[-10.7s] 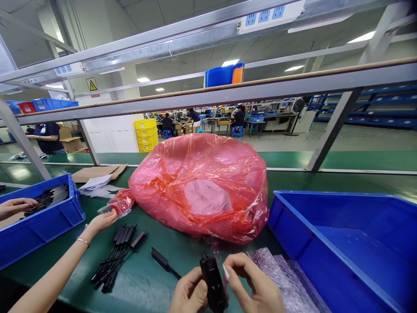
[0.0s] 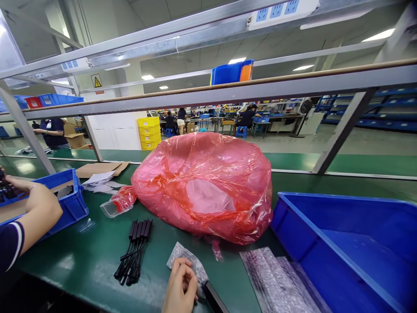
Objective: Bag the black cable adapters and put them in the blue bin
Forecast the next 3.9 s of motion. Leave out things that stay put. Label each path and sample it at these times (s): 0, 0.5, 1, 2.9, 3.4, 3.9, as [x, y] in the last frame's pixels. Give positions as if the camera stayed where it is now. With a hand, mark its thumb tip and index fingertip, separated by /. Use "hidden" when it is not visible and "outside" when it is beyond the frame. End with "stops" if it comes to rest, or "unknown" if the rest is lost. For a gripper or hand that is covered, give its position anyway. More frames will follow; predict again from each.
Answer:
stack of bubble-bagged adapters: [279, 283] [279, 283] [297, 281] outside [380, 245] [398, 250]

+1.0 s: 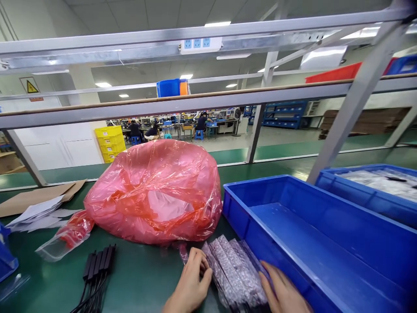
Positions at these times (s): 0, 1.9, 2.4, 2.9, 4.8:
stack of bubble-bagged adapters: [235, 272] [368, 209] [285, 215] [291, 216] [265, 233]
left hand: [210, 273]/[211, 273] [269, 289]/[275, 266] unknown

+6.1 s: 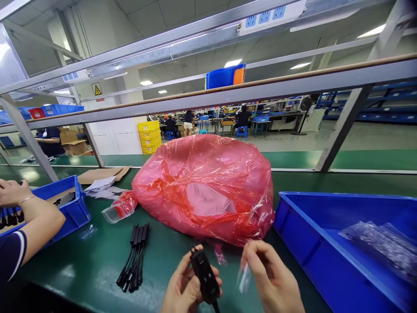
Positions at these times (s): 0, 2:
left hand: [197, 278]/[200, 250] [176, 298]/[180, 294]

